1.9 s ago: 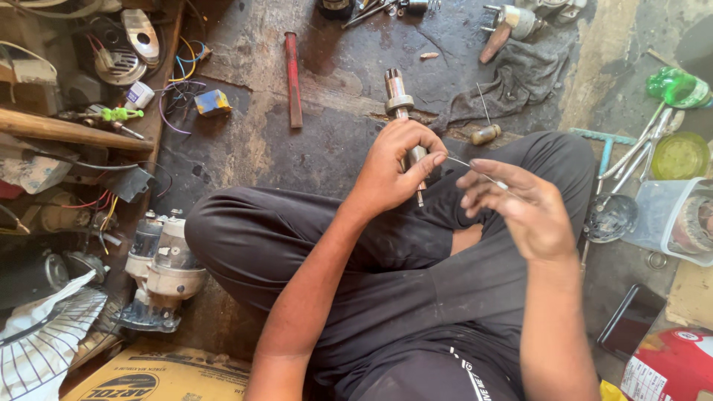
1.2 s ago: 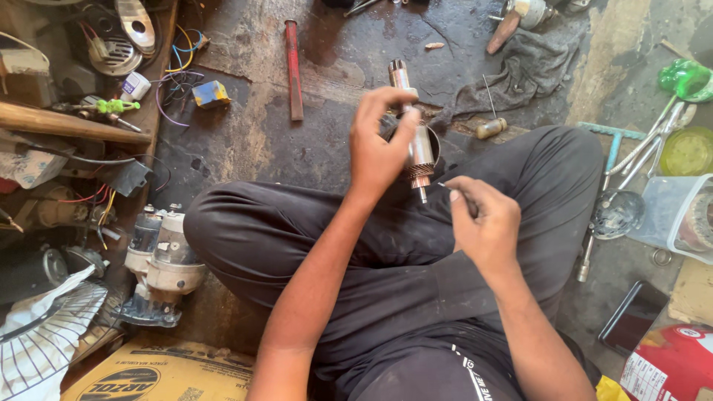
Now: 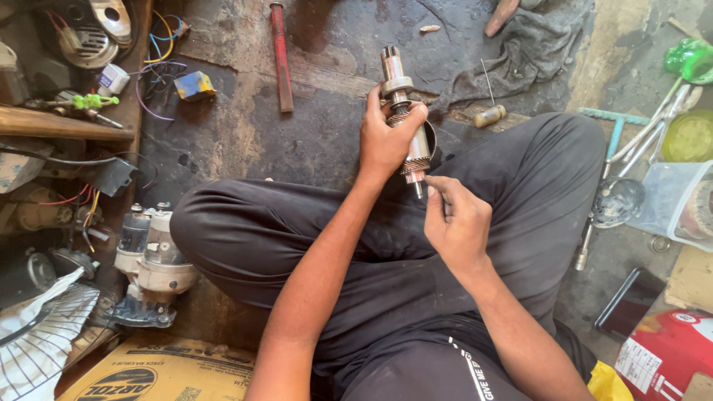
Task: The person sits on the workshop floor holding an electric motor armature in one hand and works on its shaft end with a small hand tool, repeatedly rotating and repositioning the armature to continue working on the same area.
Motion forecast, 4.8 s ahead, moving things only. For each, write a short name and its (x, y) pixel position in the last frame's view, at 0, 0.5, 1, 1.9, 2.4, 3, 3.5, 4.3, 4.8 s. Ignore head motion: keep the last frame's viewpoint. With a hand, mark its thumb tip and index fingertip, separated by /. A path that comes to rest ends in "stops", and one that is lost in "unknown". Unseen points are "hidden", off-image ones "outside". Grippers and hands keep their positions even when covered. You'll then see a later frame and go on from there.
thin metal scraping tool: (437, 186) (435, 189) (437, 187) (440, 185) (441, 187) (437, 188) (436, 188) (453, 174) (446, 178)
right hand: (433, 186)/(431, 178) (431, 187)/(427, 177) (432, 184)/(429, 177) (434, 182)/(432, 174) (434, 184)/(433, 180) (431, 181)/(429, 178) (431, 183)/(429, 179) (449, 173)/(447, 164) (441, 176)/(434, 170)

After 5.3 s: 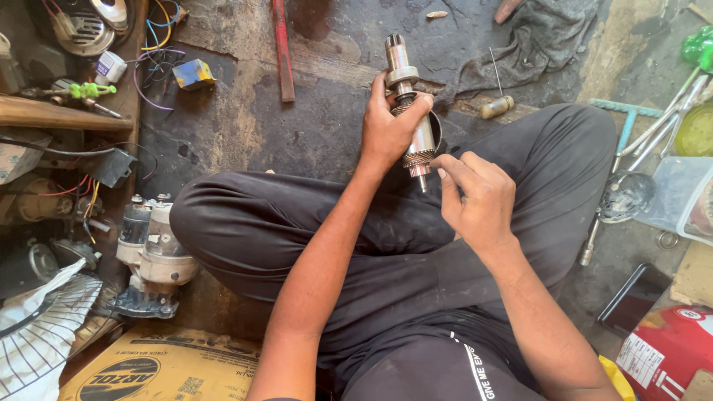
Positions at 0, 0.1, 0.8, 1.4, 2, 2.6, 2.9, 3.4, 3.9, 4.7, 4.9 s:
thin metal scraping tool: (447, 174) (445, 175) (450, 175) (444, 178) (458, 178) (456, 172) (455, 173) (453, 179) (448, 182) (448, 188) (447, 182)
right hand: (445, 172)/(436, 164) (445, 174)/(436, 162) (441, 171)/(436, 164) (440, 173)/(433, 163) (454, 175)/(464, 180) (435, 162)/(448, 177) (436, 163)/(445, 179) (435, 168)/(444, 192) (431, 168)/(434, 189) (432, 173)/(438, 196) (431, 165)/(437, 188)

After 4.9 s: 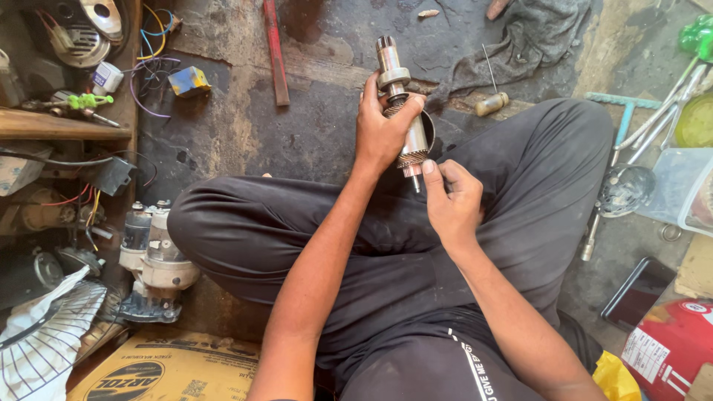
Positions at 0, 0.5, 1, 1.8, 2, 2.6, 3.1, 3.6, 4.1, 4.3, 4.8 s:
metal motor armature: (402, 115) (402, 115) (403, 115) (401, 112) (407, 112) (415, 112) (418, 111) stops
thin metal scraping tool: (443, 180) (449, 179) (447, 173) (439, 211) (447, 213) (453, 180) (448, 179) (453, 179) (447, 177) (450, 180) (457, 176)
left hand: (418, 99)/(394, 70) (417, 101)/(395, 71) (417, 101)/(396, 71) (408, 96)/(379, 44) (409, 93)/(384, 43) (435, 103)/(398, 51) (438, 102)/(402, 52) stops
right hand: (427, 164)/(434, 187) (431, 166)/(441, 191) (428, 167)/(436, 186) (431, 177)/(411, 192) (433, 180)/(414, 191) (434, 170)/(444, 180) (429, 169)/(446, 177) (434, 168)/(447, 181) (430, 160)/(447, 180) (433, 165)/(449, 187) (438, 161)/(455, 184)

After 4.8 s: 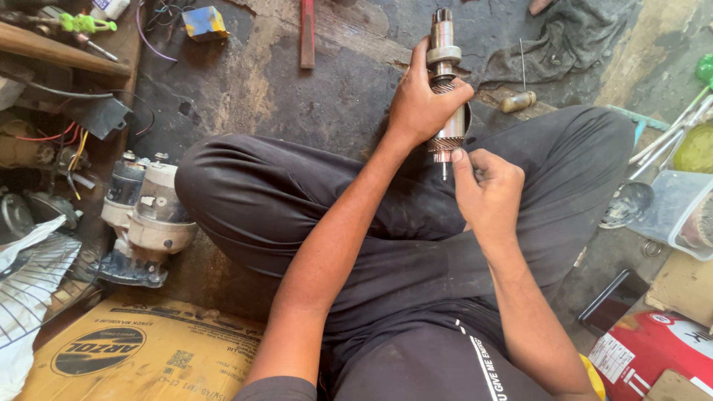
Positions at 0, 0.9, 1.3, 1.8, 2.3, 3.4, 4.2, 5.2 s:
thin metal scraping tool: (474, 168) (478, 165) (480, 161) (474, 217) (477, 159) stops
right hand: (458, 150)/(470, 176) (460, 152)/(476, 169) (459, 154)/(480, 169) (471, 217)/(480, 220) (462, 153)/(478, 157) (456, 155)/(475, 162) (473, 155)/(490, 166) (458, 151)/(478, 163)

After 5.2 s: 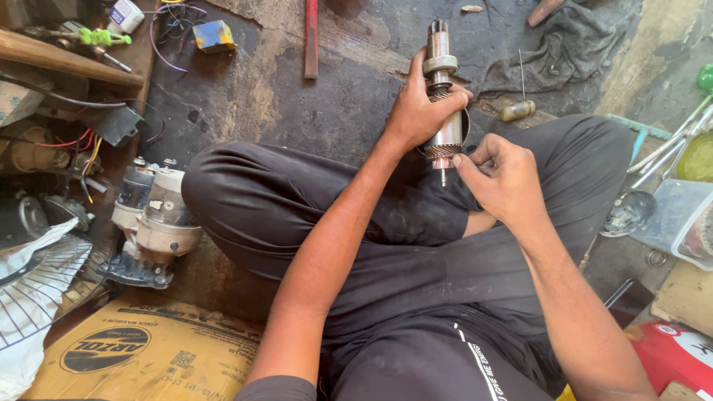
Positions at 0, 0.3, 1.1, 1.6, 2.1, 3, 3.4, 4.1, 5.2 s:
thin metal scraping tool: (477, 166) (473, 165) (476, 163) (474, 162) (485, 191) (476, 166) (473, 163) (470, 184) (472, 169)
right hand: (459, 159)/(478, 171) (456, 166)/(473, 176) (457, 158)/(475, 166) (459, 159)/(474, 161) (480, 191)/(488, 198) (458, 161)/(473, 162) (456, 159)/(471, 167) (460, 181)/(474, 189) (455, 162)/(469, 171)

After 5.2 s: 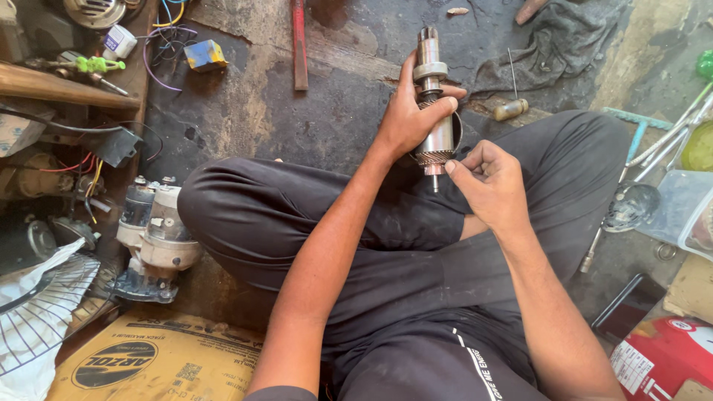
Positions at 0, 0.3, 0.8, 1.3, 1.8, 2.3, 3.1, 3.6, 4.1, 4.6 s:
thin metal scraping tool: (468, 170) (467, 170) (466, 171) (466, 170) (449, 199) (465, 164) (460, 164) stops
right hand: (450, 165)/(465, 173) (450, 165)/(464, 170) (449, 165)/(466, 173) (447, 167)/(471, 174) (442, 199)/(452, 195) (448, 163)/(464, 166) (447, 166)/(459, 162) (443, 166)/(455, 170) stops

